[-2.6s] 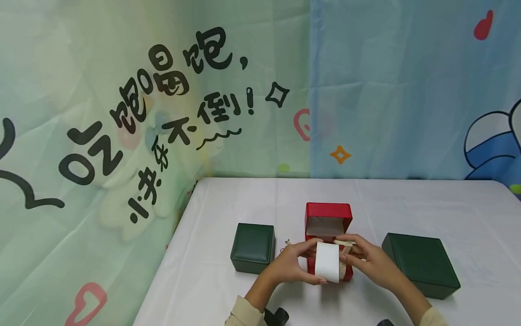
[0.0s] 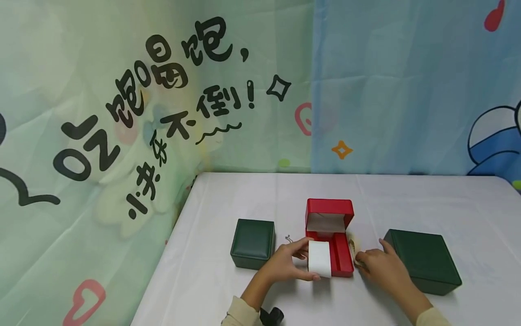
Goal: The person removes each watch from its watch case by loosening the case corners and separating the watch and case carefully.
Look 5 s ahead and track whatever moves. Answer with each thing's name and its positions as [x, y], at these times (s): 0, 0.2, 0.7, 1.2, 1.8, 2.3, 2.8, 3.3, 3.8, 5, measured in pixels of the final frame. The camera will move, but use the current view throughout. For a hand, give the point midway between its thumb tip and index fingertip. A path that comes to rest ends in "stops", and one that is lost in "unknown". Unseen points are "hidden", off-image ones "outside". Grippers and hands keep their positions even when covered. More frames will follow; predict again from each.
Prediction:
white watch cushion: [319, 258] [319, 258] [321, 259] [324, 252] [327, 244] [329, 247] stops
left hand: [330, 250] [330, 250] [331, 250] [334, 244] [335, 235] [339, 240] [340, 240] [340, 242] [339, 242] [326, 237]
right hand: [369, 261] [370, 265] [356, 256] [337, 245] [339, 238] [340, 242] stops

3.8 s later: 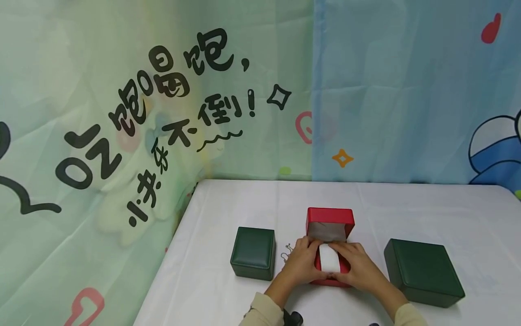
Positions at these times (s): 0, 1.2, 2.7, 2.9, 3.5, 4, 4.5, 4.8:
red watch box: [330, 239] [330, 239] [329, 243] [329, 245] [329, 248] [330, 250] [331, 253] [330, 255]
left hand: [340, 251] [327, 246] [328, 251] stops
right hand: [341, 253] [342, 255] [349, 218] [349, 219] [350, 223] [349, 228] [349, 234] [349, 246]

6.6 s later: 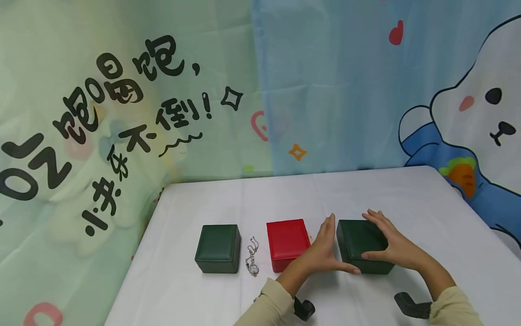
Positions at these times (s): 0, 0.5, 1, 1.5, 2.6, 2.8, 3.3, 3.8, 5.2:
large green watch box: [364, 245] [364, 245] [364, 245] [365, 246] [365, 233] stops
right hand: [371, 228] [378, 237] [378, 243] [377, 242] unknown

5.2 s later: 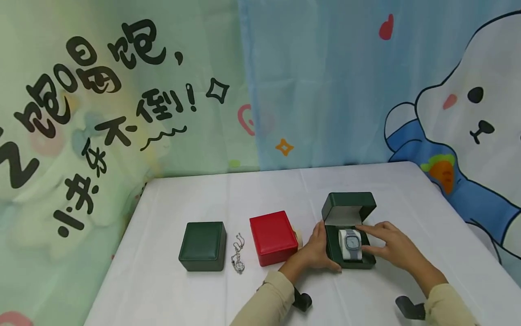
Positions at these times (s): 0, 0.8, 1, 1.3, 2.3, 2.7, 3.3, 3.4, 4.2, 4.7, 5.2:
white watch cushion: [347, 246] [347, 236] [347, 238] [343, 241] [324, 238] stops
blue-gray watch: [353, 244] [353, 230] [355, 231] [350, 235] [329, 229] [328, 229] [327, 227] [328, 228] [333, 228] stops
left hand: [344, 237] [345, 237] [346, 238] [348, 238] [335, 232] [334, 233] stops
right hand: [365, 234] [360, 230] [362, 231] [356, 234] [335, 230] [332, 231] [330, 227] [331, 227] [334, 228] [336, 227] [340, 228]

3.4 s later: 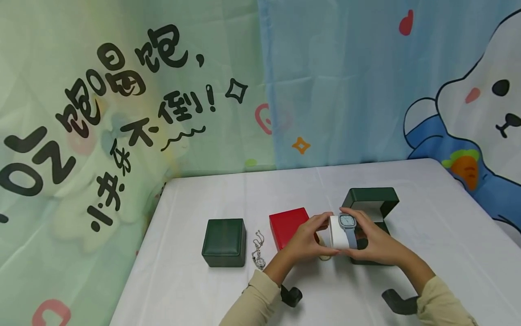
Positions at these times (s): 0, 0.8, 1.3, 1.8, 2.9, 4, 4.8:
white watch cushion: [339, 234] [342, 234] [344, 234] [342, 234] [349, 239] [353, 241] [371, 237]
blue-gray watch: [348, 225] [356, 223] [359, 223] [358, 223] [418, 213] [421, 237] [424, 225]
left hand: [350, 228] [352, 229] [352, 229] [351, 229] [357, 233] [361, 235] [378, 232]
right hand: [352, 224] [355, 225] [358, 224] [361, 225] [416, 216] [420, 232] [381, 231]

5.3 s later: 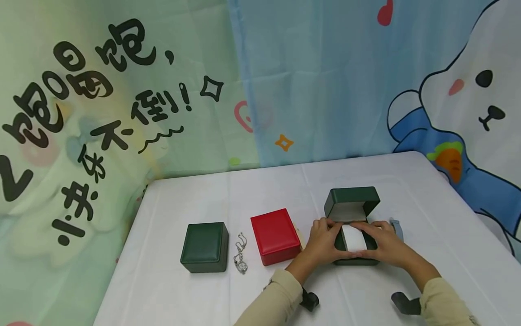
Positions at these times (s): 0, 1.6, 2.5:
large green watch box: [353, 221] [351, 228] [352, 234]
left hand: [359, 233] [343, 232] [344, 233]
right hand: [363, 234] [368, 196] [373, 223]

